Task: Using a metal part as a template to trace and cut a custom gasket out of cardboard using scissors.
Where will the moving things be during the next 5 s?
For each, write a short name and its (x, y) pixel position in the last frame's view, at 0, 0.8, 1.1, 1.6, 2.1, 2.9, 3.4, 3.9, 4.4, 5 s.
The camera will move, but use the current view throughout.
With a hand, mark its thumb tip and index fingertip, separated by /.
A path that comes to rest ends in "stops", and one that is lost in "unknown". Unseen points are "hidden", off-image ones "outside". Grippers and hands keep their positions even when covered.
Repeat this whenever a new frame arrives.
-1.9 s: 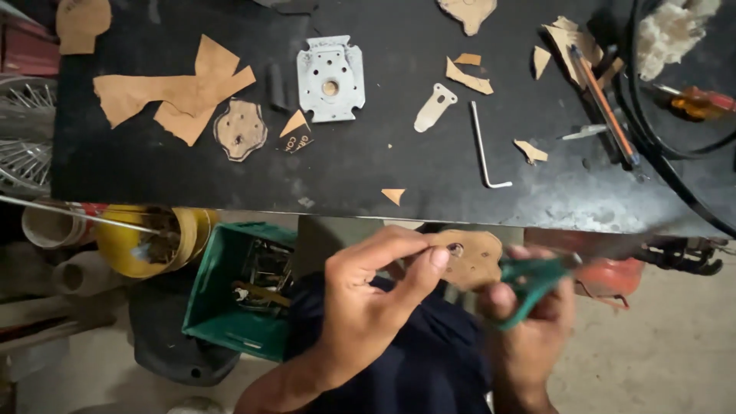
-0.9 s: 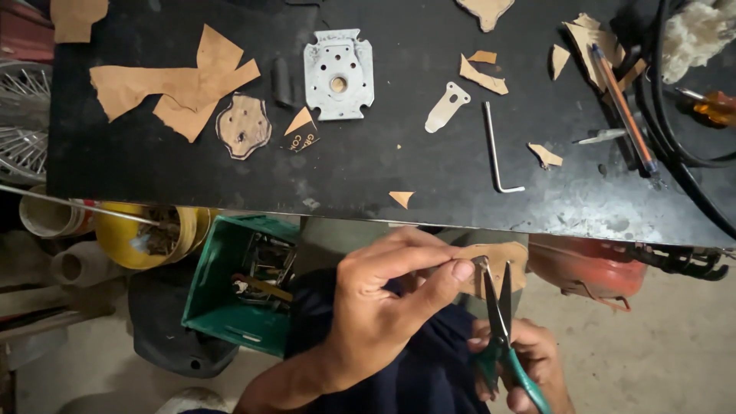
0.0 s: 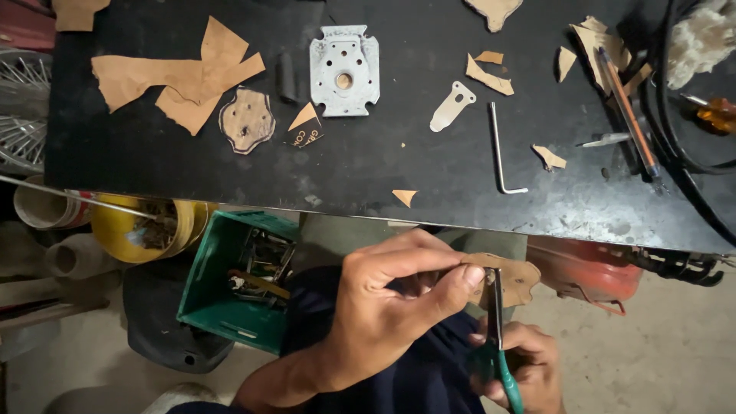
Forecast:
brown cardboard gasket with marked holes: (503, 279) (480, 283) (479, 284) (468, 296) (476, 260) (479, 253) (485, 257) (490, 259) (489, 258) (482, 260)
green-handled scissors: (496, 339) (499, 339) (495, 345) (587, 297) (559, 264) (492, 343) (491, 338) (487, 333) (485, 332) (489, 338)
left hand: (475, 276)/(478, 274) (469, 277)/(472, 275) (464, 276)/(469, 275) (464, 276)/(458, 278) (472, 265)/(470, 276) (469, 256)/(458, 270) (474, 261)/(471, 268) (478, 263)/(460, 286) (479, 263)/(464, 281) (472, 267)/(466, 271)
right hand: (487, 386)/(476, 343) (493, 380)/(499, 344) (490, 385)/(485, 353) (513, 333)/(534, 289) (488, 286)/(513, 264) (505, 399)/(462, 347) (495, 397)/(457, 343) (479, 390)/(461, 337) (465, 382)/(460, 334) (470, 390)/(473, 342)

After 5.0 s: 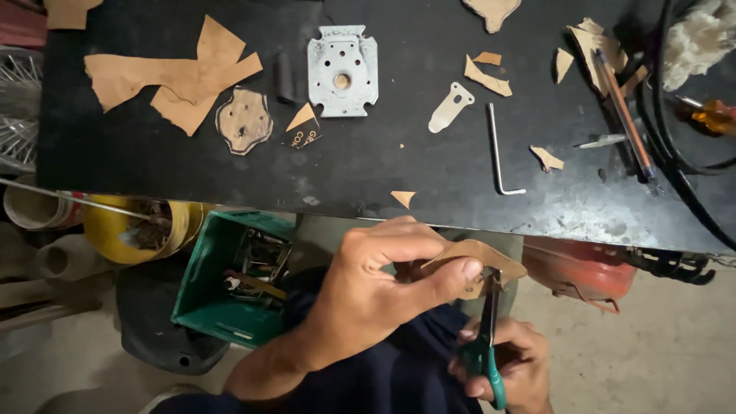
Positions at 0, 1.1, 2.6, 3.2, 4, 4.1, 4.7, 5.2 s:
brown cardboard gasket with marked holes: (483, 262) (464, 260) (471, 271) (452, 245) (459, 234) (467, 237) (472, 233) (471, 232)
green-handled scissors: (488, 338) (474, 332) (589, 245) (559, 305) (472, 328) (465, 326) (463, 304) (471, 297)
left hand: (473, 269)/(466, 273) (462, 266)/(400, 284) (473, 265)/(458, 280) (451, 249)/(460, 252) (441, 240)/(456, 245) (448, 246)/(453, 236) (447, 247)/(450, 230) (445, 247)/(445, 235)
right hand: (470, 391)/(472, 343) (447, 371)/(463, 339) (511, 282)/(520, 258) (525, 353)/(504, 294) (455, 384)/(460, 339) (446, 379)/(452, 332) (431, 338)/(467, 315) (445, 325)/(475, 298)

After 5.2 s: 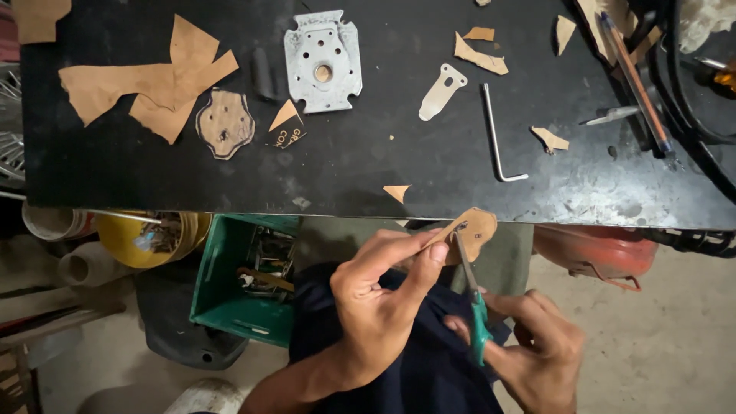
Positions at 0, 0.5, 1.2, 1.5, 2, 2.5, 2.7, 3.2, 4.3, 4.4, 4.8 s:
brown cardboard gasket with marked holes: (466, 235) (465, 236) (468, 239) (468, 237) (453, 243) (462, 279) (466, 285) (481, 259) (467, 262) (462, 260) (462, 254)
green-handled scissors: (475, 296) (479, 294) (481, 294) (483, 295) (498, 318) (566, 245) (563, 244) (577, 262) (567, 265) (590, 291) (506, 346)
left hand: (438, 252)/(439, 238) (438, 254)/(437, 242) (440, 254)/(440, 242) (440, 253)/(438, 240) (423, 250)/(426, 239) (457, 278)/(476, 261) (460, 280)/(477, 262) (474, 273)/(482, 271) (458, 262)/(463, 257) (449, 259)/(457, 251) (448, 252)/(451, 240)
right hand: (449, 325)/(479, 296) (455, 319)/(486, 287) (457, 321)/(486, 288) (456, 324)/(488, 294) (473, 327)/(500, 307) (493, 279)/(516, 244) (496, 284)/(514, 251) (493, 275)/(523, 257) (501, 289)/(526, 254) (528, 333)/(539, 275) (540, 398)/(473, 352)

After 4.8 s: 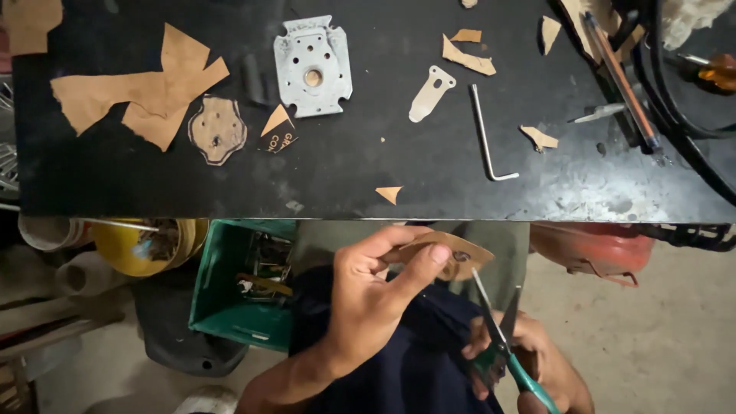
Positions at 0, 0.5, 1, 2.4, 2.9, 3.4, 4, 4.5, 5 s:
brown cardboard gasket with marked holes: (455, 253) (455, 256) (462, 264) stops
left hand: (442, 252)/(445, 240) (441, 254)/(445, 237) (447, 265)/(451, 251) (446, 264)/(452, 251) (448, 265)/(453, 252) stops
right hand: (537, 396)/(471, 352) (539, 389)/(472, 352) (541, 403)/(475, 358) (556, 394)/(474, 357) (540, 396)/(480, 353) (496, 356)/(484, 360) (542, 394)/(472, 358) (541, 396)/(473, 357) (543, 383)/(476, 358)

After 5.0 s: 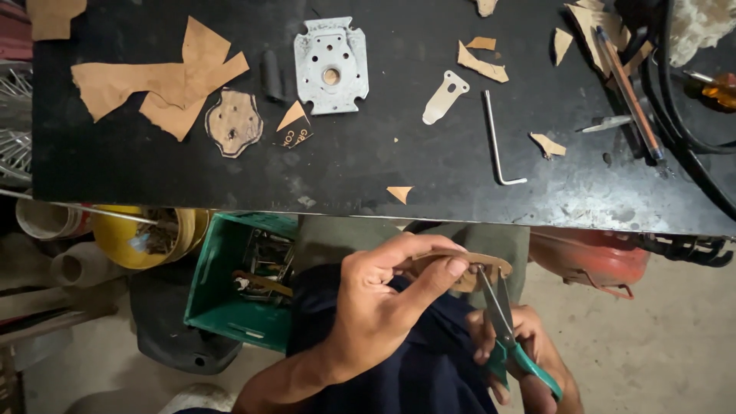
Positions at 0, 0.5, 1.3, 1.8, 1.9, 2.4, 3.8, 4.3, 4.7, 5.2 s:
brown cardboard gasket with marked holes: (473, 267) (472, 265) (464, 260) (468, 265) (469, 265) (468, 265) (482, 259) (482, 280) (478, 262) (472, 250)
green-handled scissors: (506, 336) (502, 331) (507, 337) (500, 330) (500, 330) (507, 338) (582, 265) (578, 280) (578, 268) (566, 258)
left hand: (460, 266)/(463, 255) (462, 266)/(466, 254) (453, 259)/(460, 252) (457, 264)/(462, 253) (457, 264)/(463, 254) (455, 265)/(462, 256) (481, 282)/(483, 274) (481, 285)/(488, 289) (458, 289)/(444, 273) (456, 260)/(444, 241)
right hand: (546, 383)/(477, 359) (526, 370)/(482, 353) (545, 389)/(473, 355) (526, 388)/(482, 351) (525, 387)/(484, 351) (529, 389)/(484, 359) (493, 283)/(519, 262) (487, 286)/(519, 277) (489, 276)/(517, 262) (483, 267)/(511, 259)

